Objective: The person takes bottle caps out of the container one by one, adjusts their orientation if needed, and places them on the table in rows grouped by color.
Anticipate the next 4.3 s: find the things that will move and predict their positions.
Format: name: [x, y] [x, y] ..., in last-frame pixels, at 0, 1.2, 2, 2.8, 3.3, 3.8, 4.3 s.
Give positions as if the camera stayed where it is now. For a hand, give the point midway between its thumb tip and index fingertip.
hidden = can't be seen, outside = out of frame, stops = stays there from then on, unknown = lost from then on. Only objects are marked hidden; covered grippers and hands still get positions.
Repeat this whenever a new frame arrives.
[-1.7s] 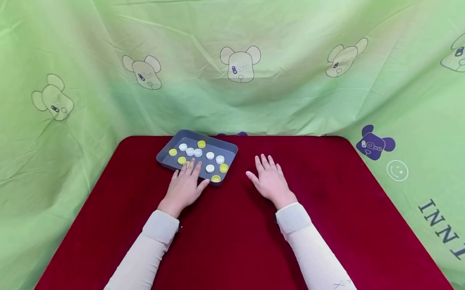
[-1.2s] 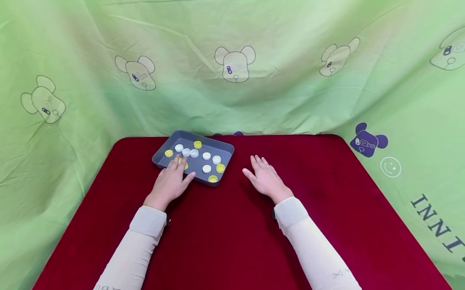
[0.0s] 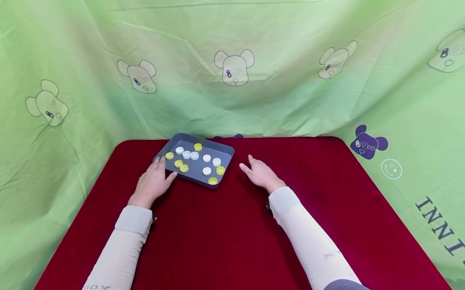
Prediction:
gray rectangular tray: [194, 160] [194, 160] [195, 160] [199, 163] [205, 165] [213, 166] [222, 167]
left hand: [171, 165] [157, 162] [158, 160] [162, 164] [168, 168] [177, 172] [185, 175]
right hand: [250, 161] [237, 158] [233, 160] [238, 166] [244, 167] [254, 167] [262, 163]

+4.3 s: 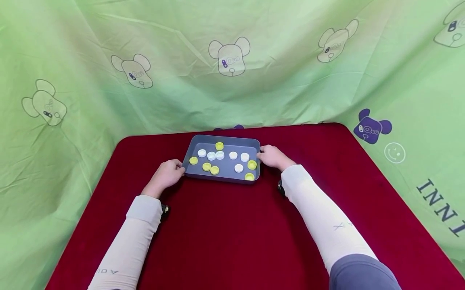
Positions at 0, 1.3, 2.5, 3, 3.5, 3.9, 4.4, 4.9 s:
gray rectangular tray: [222, 160] [235, 157] stops
yellow bottle cap: [193, 160] [193, 160] [193, 160] [193, 160] [193, 160] [200, 151] stops
left hand: [186, 169] [200, 174] [199, 169] [209, 162] [210, 161] [211, 163] stops
right hand: [262, 154] [273, 145] stops

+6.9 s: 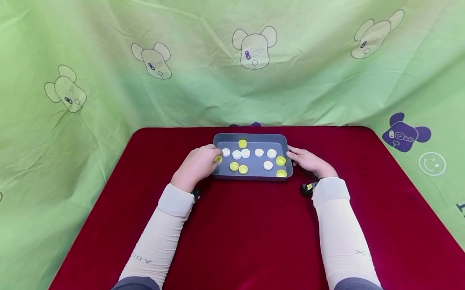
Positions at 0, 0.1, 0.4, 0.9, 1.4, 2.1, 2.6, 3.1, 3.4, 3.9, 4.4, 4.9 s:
yellow bottle cap: [218, 160] [218, 160] [217, 160] [215, 169] [210, 178] [205, 183] [204, 185] [206, 187] [207, 188] [208, 189] stops
left hand: [224, 159] [224, 159] [223, 161] [222, 171] [216, 181] [209, 188] [209, 190] [210, 191] [212, 192] [212, 193] [213, 194] [210, 184]

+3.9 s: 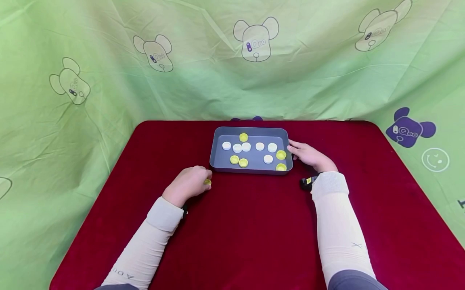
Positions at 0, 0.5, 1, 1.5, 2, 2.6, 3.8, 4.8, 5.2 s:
left hand: [212, 186] [213, 187] [210, 177] [217, 169] [226, 162] [233, 160] [239, 162] stops

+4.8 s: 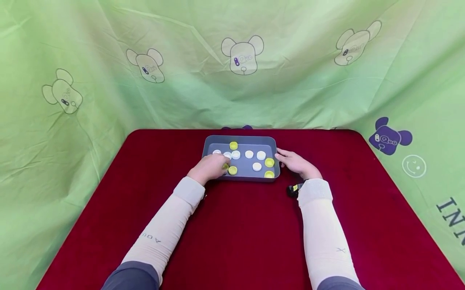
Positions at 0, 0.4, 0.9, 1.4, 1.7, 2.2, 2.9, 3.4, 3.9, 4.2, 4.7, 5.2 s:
yellow bottle cap: [225, 167] [224, 167] [218, 167] [215, 167] [212, 169] [208, 174] [208, 180] [206, 185] [206, 187] [208, 188] stops
left hand: [230, 169] [229, 169] [223, 167] [221, 168] [219, 170] [214, 175] [214, 182] [214, 186] [213, 187] stops

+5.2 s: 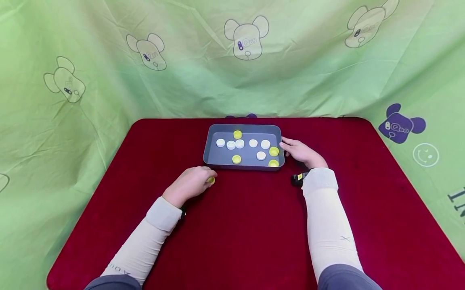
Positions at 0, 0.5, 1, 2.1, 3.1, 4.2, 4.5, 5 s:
left hand: [218, 181] [218, 181] [216, 182] [216, 183] [216, 175] [228, 164] [231, 162] [234, 162]

